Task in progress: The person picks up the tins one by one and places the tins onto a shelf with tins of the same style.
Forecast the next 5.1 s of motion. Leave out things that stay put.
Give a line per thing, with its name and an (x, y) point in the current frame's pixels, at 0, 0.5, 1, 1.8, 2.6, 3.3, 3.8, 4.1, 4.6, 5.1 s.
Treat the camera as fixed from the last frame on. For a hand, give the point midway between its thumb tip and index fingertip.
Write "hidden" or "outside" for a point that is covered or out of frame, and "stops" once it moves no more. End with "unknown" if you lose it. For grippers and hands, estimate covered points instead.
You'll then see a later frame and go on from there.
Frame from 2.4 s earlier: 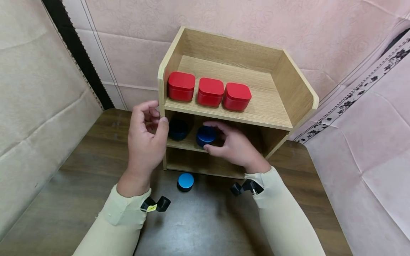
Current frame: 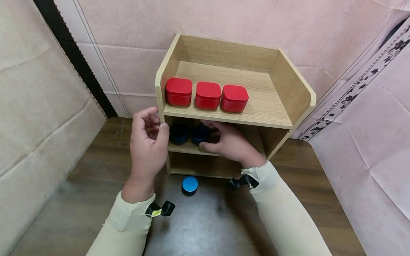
right hand: (200, 134) (208, 136) (204, 158) (195, 178) (190, 180) (188, 184) stops

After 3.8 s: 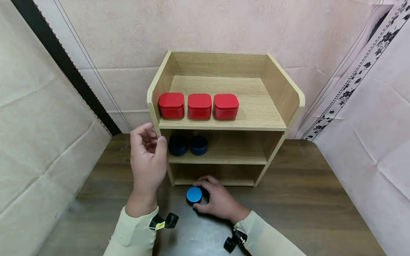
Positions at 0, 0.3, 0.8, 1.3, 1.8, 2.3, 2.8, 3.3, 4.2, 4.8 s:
round blue tin: (194, 196) (194, 195) (194, 196) (193, 195) (193, 196) (194, 196) (198, 190) (204, 182) (215, 160) (218, 149)
right hand: (192, 195) (192, 195) (192, 195) (192, 194) (191, 195) (191, 195) (195, 191) (202, 182) (213, 160) (216, 149)

